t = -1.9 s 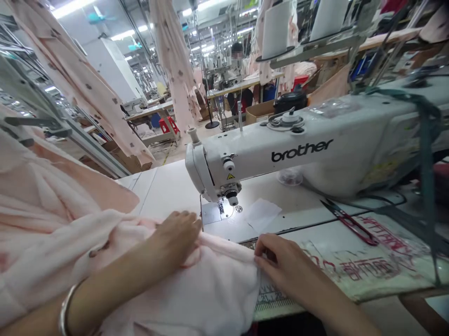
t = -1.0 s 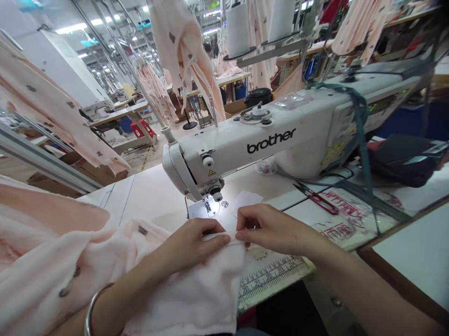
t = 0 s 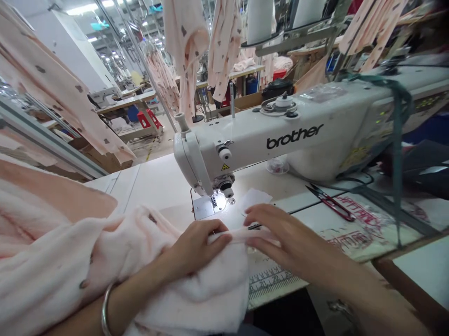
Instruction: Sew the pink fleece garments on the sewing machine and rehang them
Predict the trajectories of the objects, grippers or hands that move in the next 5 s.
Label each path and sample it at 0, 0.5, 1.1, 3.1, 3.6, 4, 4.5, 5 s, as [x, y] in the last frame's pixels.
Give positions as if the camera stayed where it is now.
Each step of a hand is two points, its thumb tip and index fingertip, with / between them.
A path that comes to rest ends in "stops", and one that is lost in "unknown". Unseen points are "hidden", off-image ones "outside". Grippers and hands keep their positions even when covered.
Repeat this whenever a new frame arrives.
pink fleece garment: [116, 254] [122, 248] [116, 252] [98, 241] [101, 239] [103, 239] [98, 243] [95, 235]
left hand: [231, 236]/[227, 244] [233, 236]/[229, 243] [231, 241]/[229, 243] [209, 201]/[209, 201] [208, 201]/[208, 200] [206, 201]/[206, 201] [207, 200]/[208, 199] [209, 201]/[211, 200]
right hand: [257, 234]/[253, 227] [244, 233]/[245, 233] [243, 240]/[246, 243] [224, 200]/[220, 199] [231, 227]/[223, 234] [239, 221]/[228, 230] [245, 221]/[225, 224] [232, 228]/[220, 235]

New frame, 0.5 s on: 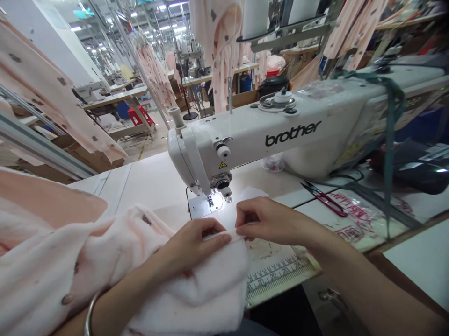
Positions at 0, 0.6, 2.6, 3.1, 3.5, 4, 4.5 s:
pink fleece garment: [112, 254] [106, 258] [86, 246] [89, 244] [92, 244] [86, 248] [83, 240]
left hand: [231, 236]/[227, 242] [229, 241]/[227, 243] [205, 200]/[205, 200] [204, 200]/[204, 199] [202, 200]/[202, 200] [203, 199]/[204, 198] [205, 200]/[207, 198]
right hand: [242, 232]/[243, 232] [242, 239]/[245, 242] [221, 199]/[217, 197] [229, 226]/[220, 234] [236, 220]/[225, 229] [242, 220]/[222, 223] [229, 227]/[217, 234]

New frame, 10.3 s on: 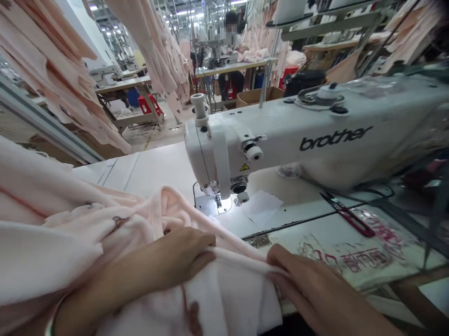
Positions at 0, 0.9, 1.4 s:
pink fleece garment: [123, 233] [125, 236] [132, 240]
left hand: [210, 254]/[204, 262] [248, 249]/[243, 251] [247, 248]/[242, 254]

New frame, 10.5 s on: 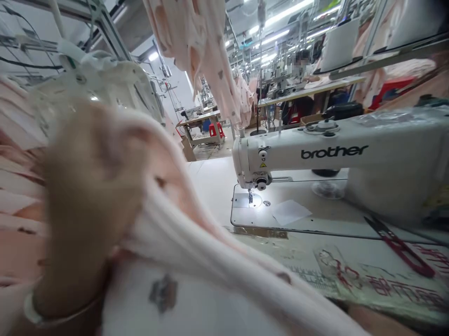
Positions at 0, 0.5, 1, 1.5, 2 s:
pink fleece garment: hidden [173, 198] [189, 197] [184, 200] [189, 199]

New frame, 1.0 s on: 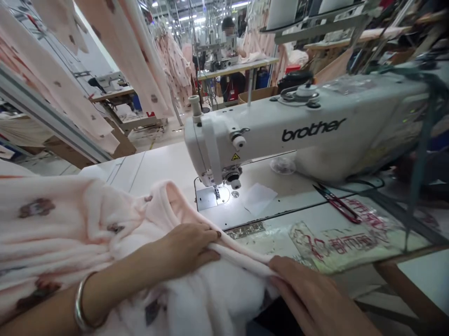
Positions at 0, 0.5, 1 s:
pink fleece garment: [123, 238] [112, 248] [124, 244]
left hand: [218, 259]/[212, 256] [231, 250]/[227, 244] [241, 251]/[235, 241]

